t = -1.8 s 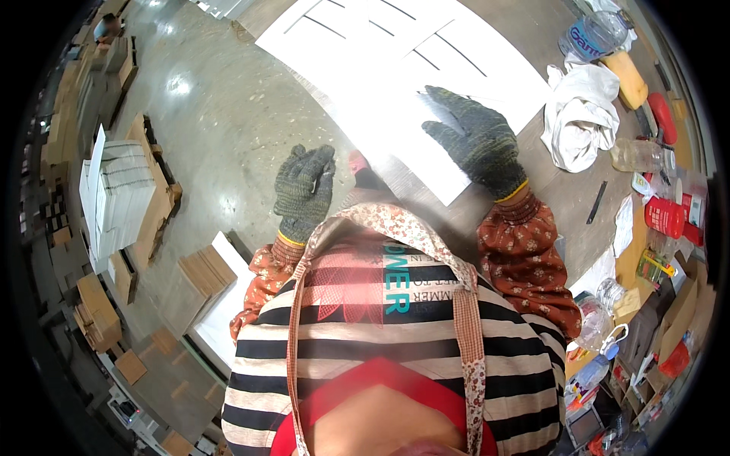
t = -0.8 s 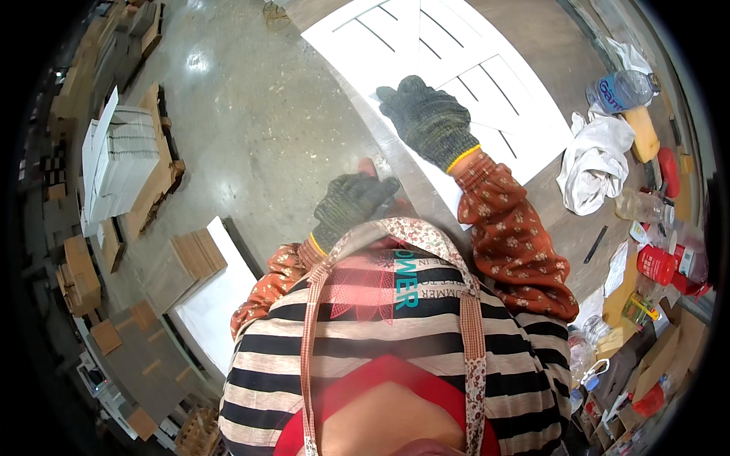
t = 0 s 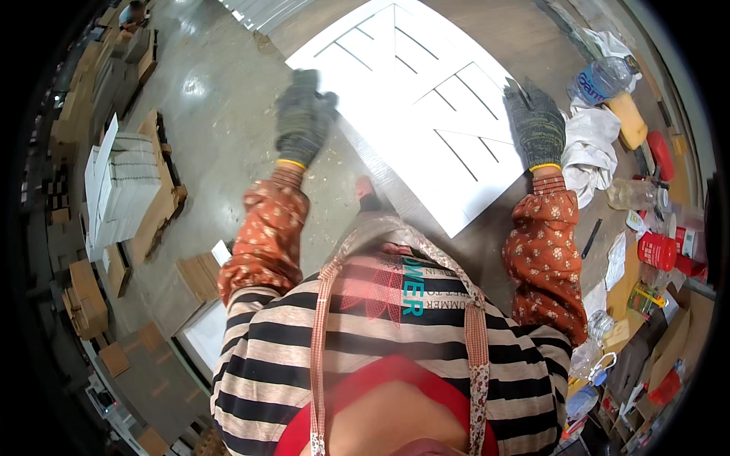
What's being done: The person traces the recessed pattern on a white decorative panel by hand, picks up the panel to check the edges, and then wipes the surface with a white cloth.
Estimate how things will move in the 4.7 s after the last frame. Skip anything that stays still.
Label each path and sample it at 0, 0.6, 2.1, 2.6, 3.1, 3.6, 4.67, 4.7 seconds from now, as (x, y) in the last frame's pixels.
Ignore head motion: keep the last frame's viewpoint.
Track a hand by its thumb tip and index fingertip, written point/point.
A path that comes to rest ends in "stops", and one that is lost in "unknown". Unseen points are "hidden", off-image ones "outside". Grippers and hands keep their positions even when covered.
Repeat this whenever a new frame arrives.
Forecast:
white grooved decorative panel: (416, 89) (402, 92) (364, 99) (404, 110) (399, 113) (398, 99) (389, 90) (387, 90)
thin metal blade: (509, 87) hidden hidden (472, 132) (390, 145) (380, 157) (314, 136) (314, 137)
left hand: (335, 105)/(319, 83) (384, 152)/(355, 141) (211, 111)/(218, 99) (252, 124)/(268, 118) (324, 205)/(337, 194) (337, 196)/(338, 186) (309, 150)/(313, 140) (309, 151)/(311, 140)
right hand: (504, 92)/(517, 80) (497, 115)/(512, 118) (521, 141)/(515, 116) (478, 151)/(472, 136) (399, 163)/(391, 145) (392, 178)/(381, 157) (329, 139)/(319, 131) (329, 140)/(319, 132)

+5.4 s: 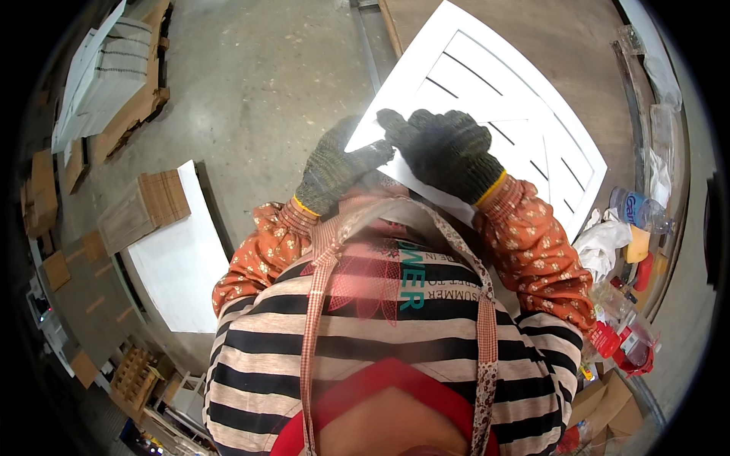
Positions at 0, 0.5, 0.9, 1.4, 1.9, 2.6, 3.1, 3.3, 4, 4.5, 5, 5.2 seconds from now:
left hand: (385, 148)/(380, 127) (381, 149)/(376, 127) (382, 151)/(374, 129) (373, 161)/(366, 131) (371, 158)/(365, 133) (373, 156)/(367, 131) (375, 156)/(370, 130) (378, 158)/(372, 132) (375, 163)/(372, 139) (373, 166)/(370, 135) (376, 144)/(366, 112) (378, 143)/(369, 111)
right hand: (403, 138)/(391, 123) (398, 139)/(392, 128) (387, 135)/(376, 121) (405, 148)/(400, 135) (402, 142)/(391, 126) (388, 144)/(392, 127) (388, 137)/(380, 123) (401, 141)/(394, 126) (389, 164)/(399, 153) (386, 143)/(394, 121) (453, 117)/(440, 93) (445, 117)/(429, 92)

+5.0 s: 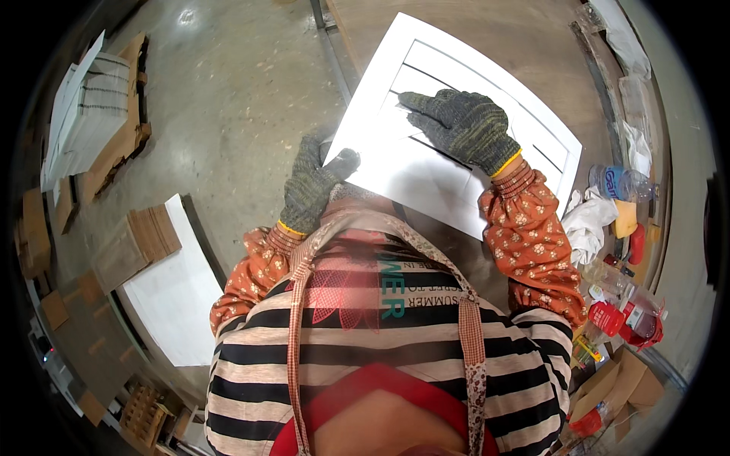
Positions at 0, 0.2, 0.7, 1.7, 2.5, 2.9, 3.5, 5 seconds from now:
white grooved decorative panel: (465, 123) (463, 122) (464, 131) (463, 145) (476, 147) stops
thin metal blade: (404, 107) (395, 111) (396, 113) (464, 121) (417, 115) (412, 110) (412, 116) (402, 111)
left hand: (353, 157)/(341, 128) (355, 156)/(343, 128) (357, 157)/(344, 128) (360, 155)/(351, 127) (379, 123)/(364, 100) (381, 124)/(363, 91) (384, 119)/(364, 87) (386, 115)/(366, 83)
right hand: (421, 123)/(407, 102) (414, 123)/(397, 102) (415, 124)/(406, 112) (464, 132)/(460, 103) (436, 112)/(421, 103) (429, 116)/(412, 101) (425, 125)/(418, 118) (415, 122)/(407, 109)

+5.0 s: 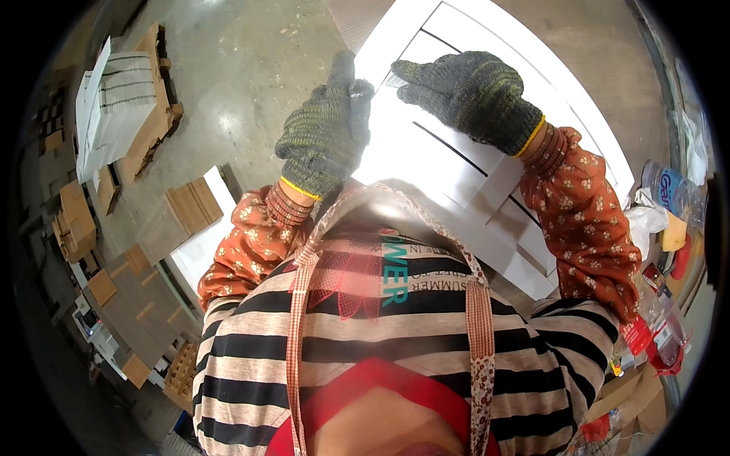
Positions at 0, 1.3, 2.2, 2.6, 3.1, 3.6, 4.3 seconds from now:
white grooved decorative panel: (490, 125) (491, 124) (492, 125) (500, 121) (503, 123) (495, 117) (507, 129)
thin metal blade: (394, 82) (398, 84) (405, 72) (434, 82) hidden hidden hidden
left hand: (370, 91)/(346, 55) (367, 98)/(355, 75) (374, 97)/(352, 53) (364, 83)/(342, 55) (367, 79)/(348, 51) (358, 79)/(346, 55) (381, 94)/(357, 65)
right hand: (409, 96)/(403, 78) (415, 94)/(401, 76) (428, 92)/(407, 75) (437, 110)/(445, 88) (416, 119)/(420, 87) (420, 117)/(419, 79) (467, 142)/(480, 118)

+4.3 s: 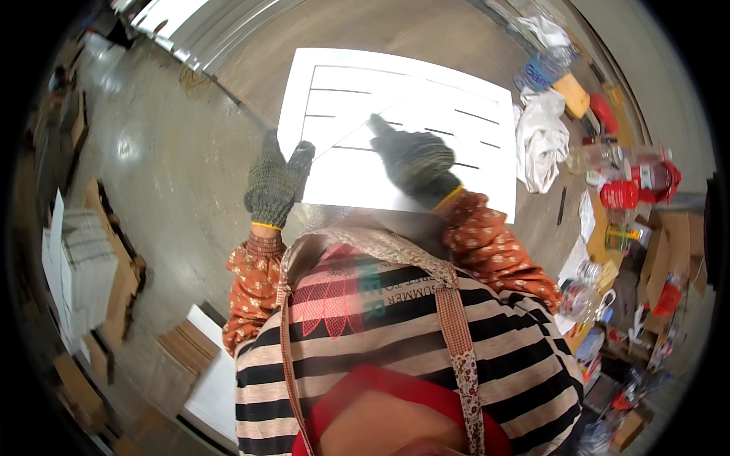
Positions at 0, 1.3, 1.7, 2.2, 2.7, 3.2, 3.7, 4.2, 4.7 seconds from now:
white grooved decorative panel: (401, 123) (396, 122) (404, 130) (403, 133) (396, 144) (401, 147) (423, 151) (405, 140) (407, 140)
thin metal blade: hidden (468, 206) (493, 234) (480, 220) (480, 219) (475, 234) (449, 215) (494, 214) (488, 199)
left hand: (309, 145)/(284, 136) (283, 145)/(278, 144) (307, 158)/(293, 136) (318, 176)/(297, 154) (291, 206)/(274, 194) (299, 210)/(276, 192) (386, 213)/(374, 194) (359, 177)/(347, 157) (419, 139)/(407, 103)
right hand: (381, 147)/(382, 128) (471, 228)/(470, 200) (490, 252)/(496, 233) (481, 236)/(487, 212) (480, 232)/(485, 210) (475, 253)/(477, 230) (449, 235)/(446, 207) (493, 231)/(495, 213) (489, 210)/(485, 187)

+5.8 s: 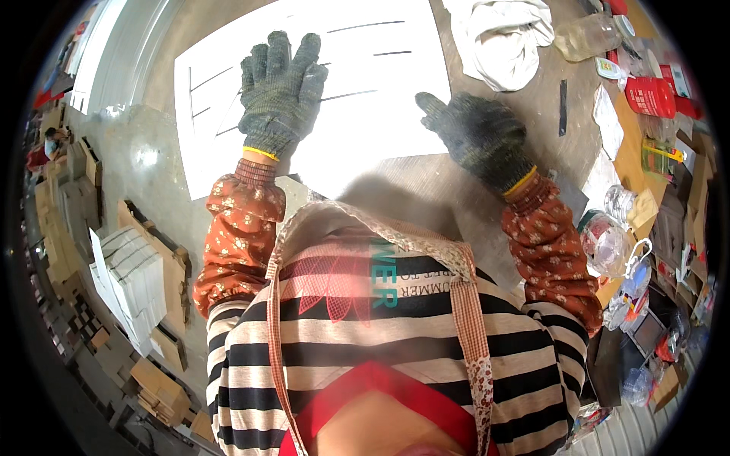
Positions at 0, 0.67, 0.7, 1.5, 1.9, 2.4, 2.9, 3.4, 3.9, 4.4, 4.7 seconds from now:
thin metal blade: (424, 116) hidden hidden hidden (423, 112) hidden hidden hidden (468, 101) (495, 139) (495, 139)
gray rectangular scraper: (568, 199) (568, 199) (568, 199) (568, 199) (568, 199) (568, 199) (568, 199) (568, 199) (568, 199) (549, 200) (551, 187)
left hand: (320, 72)/(312, 40) (322, 70)/(312, 37) (322, 70)/(312, 38) (322, 71)/(311, 38) (321, 71)/(310, 38) (333, 74)/(314, 38) (334, 74)/(314, 37) (335, 75)/(313, 40) (347, 85)/(331, 47) (385, 146)/(383, 106) (383, 154)/(377, 112)
right hand: (431, 121)/(421, 97) (429, 117)/(421, 96) (430, 117)/(423, 97) (434, 121)/(420, 92) (432, 116)/(425, 101) (415, 107)/(411, 97) (432, 123)/(423, 101) (409, 121)/(395, 98) (477, 124)/(478, 99) (536, 207)/(549, 158) (539, 201)/(561, 153)

